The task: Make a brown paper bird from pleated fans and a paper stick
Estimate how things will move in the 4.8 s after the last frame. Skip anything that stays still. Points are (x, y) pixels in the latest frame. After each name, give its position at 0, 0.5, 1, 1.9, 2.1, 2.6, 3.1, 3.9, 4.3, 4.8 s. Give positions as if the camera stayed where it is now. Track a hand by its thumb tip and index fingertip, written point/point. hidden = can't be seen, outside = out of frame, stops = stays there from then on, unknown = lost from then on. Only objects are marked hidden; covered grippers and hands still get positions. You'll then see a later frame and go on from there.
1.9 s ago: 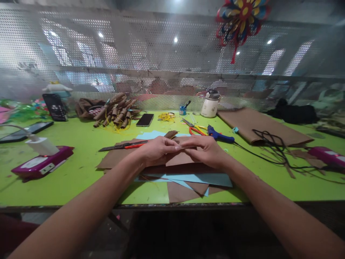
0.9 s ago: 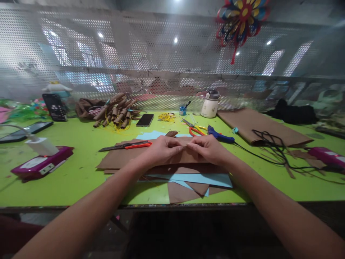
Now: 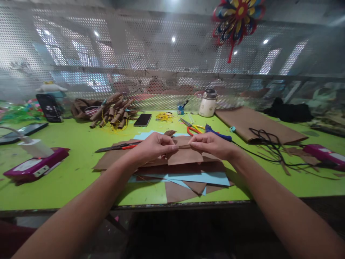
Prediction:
small brown pleated paper sheet: (184, 153) (184, 153) (183, 150) (181, 143) (181, 143) (178, 148) (184, 148) (183, 146) (184, 143) (185, 139)
left hand: (180, 149)/(175, 156) (179, 149)/(175, 153) (182, 152)/(185, 156) (178, 146)/(175, 143) (178, 147)/(178, 143) (181, 148)/(177, 158) (183, 149)/(184, 156) (182, 148)/(180, 157) (179, 145)/(175, 152) (176, 141)/(172, 146)
right hand: (192, 144)/(195, 152) (193, 145)/(198, 154) (192, 151)/(188, 147) (188, 146)/(184, 142) (189, 145)/(184, 143) (187, 148)/(180, 147) (190, 150)/(182, 144) (187, 145)/(189, 146) (192, 139)/(192, 140) (198, 129)/(192, 130)

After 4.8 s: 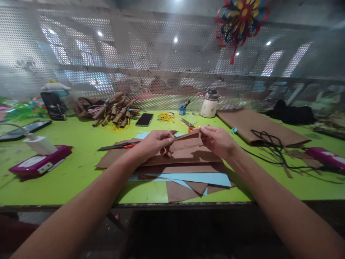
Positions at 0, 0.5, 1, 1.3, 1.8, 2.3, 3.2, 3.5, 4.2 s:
small brown pleated paper sheet: (187, 140) (190, 140) (185, 152) (182, 151) (178, 148) (183, 149) (184, 147) stops
left hand: (178, 141)/(173, 146) (188, 152)/(191, 158) (183, 140)/(182, 143) (180, 149)/(181, 149) (177, 141)/(177, 151) (184, 150)/(181, 158) (183, 150)/(183, 154) (185, 150)/(185, 154) (187, 150)/(187, 156)
right hand: (200, 130)/(194, 131) (192, 146)/(189, 146) (186, 153)/(188, 160) (188, 150)/(183, 149) (188, 150)/(179, 147) (186, 150)/(178, 148) (187, 147)/(187, 151) (189, 146)/(187, 149) (189, 147)/(190, 148)

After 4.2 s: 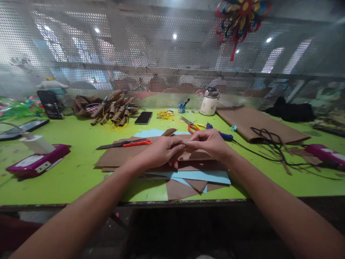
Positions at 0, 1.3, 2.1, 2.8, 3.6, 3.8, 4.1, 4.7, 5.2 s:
small brown pleated paper sheet: (185, 145) (185, 144) (188, 140) (187, 151) (177, 148) (179, 147) (184, 147) stops
left hand: (187, 148)/(187, 153) (184, 145)/(177, 157) (184, 143)/(184, 153) (184, 147)/(181, 148) (178, 147)/(180, 158) (181, 150)/(183, 157) (183, 149)/(185, 154) (182, 148)/(183, 150) (183, 149)/(182, 151)
right hand: (188, 145)/(189, 145) (191, 137)/(195, 145) (193, 143)/(185, 138) (185, 150)/(183, 154) (185, 148)/(174, 148) (184, 149)/(175, 150) (186, 149)/(179, 144) (187, 144)/(187, 145) (186, 147)/(186, 148)

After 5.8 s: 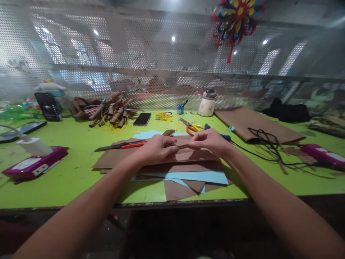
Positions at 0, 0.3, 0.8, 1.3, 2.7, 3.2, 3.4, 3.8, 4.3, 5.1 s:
small brown pleated paper sheet: (183, 147) (184, 146) (186, 142) (185, 151) (176, 149) (177, 148) (177, 150) (178, 150) (183, 150) (182, 157)
left hand: (178, 149)/(175, 155) (178, 148)/(174, 155) (178, 144)/(174, 151) (185, 153)/(185, 160) (177, 149)/(179, 158) (177, 149)/(180, 155) (179, 150)/(181, 157) (180, 154)/(181, 156) (180, 148)/(181, 149) (178, 153)/(175, 158)
right hand: (190, 145)/(192, 147) (192, 144)/(194, 147) (197, 134)/(190, 132) (192, 150)/(188, 147) (182, 153)/(174, 152) (182, 152)/(177, 153) (181, 152)/(176, 152) (182, 151)/(175, 151) (190, 150)/(187, 151) (187, 154)/(185, 157)

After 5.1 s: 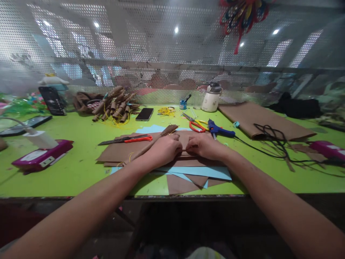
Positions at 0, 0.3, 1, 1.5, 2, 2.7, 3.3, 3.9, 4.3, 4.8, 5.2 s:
small brown pleated paper sheet: (184, 152) (186, 152) (186, 151) (184, 143) (186, 143) (188, 144) (190, 136) (184, 141) (184, 152) (184, 154) (186, 155)
left hand: (180, 148)/(177, 153) (179, 150)/(177, 154) (178, 153)/(178, 156) (185, 139)/(181, 153) (187, 143)/(183, 154) (186, 146)/(176, 154) (185, 140)/(186, 147) (177, 127)/(179, 131) (182, 148)/(181, 151) (182, 151)/(181, 153) (182, 150)/(181, 155)
right hand: (189, 149)/(187, 152) (194, 149)/(192, 153) (196, 150)/(197, 154) (192, 142)/(188, 145) (189, 144)/(186, 145) (192, 143)/(195, 149) (193, 143)/(184, 134) (190, 142)/(189, 145) (188, 150)/(189, 154) (185, 151)/(187, 154) (189, 152)/(188, 154)

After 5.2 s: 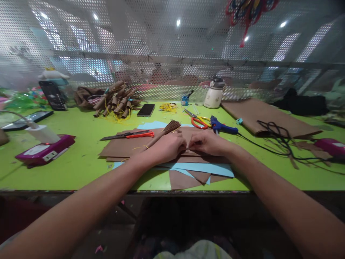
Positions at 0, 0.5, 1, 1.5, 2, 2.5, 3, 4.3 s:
small brown pleated paper sheet: (188, 151) (189, 149) (189, 149) (190, 149) (191, 149) (189, 141) (187, 139) (192, 132)
left hand: (184, 146)/(183, 151) (185, 146)/(181, 149) (182, 149)/(181, 150) (182, 150)/(180, 152) (183, 152)/(180, 153) (186, 138)/(182, 149) stops
right hand: (191, 148)/(190, 150) (195, 147)/(193, 150) (200, 147)/(198, 151) (201, 151)/(202, 152) (202, 152)/(204, 153) (199, 140)/(198, 144) (199, 137)/(191, 137) (201, 126)/(200, 129)

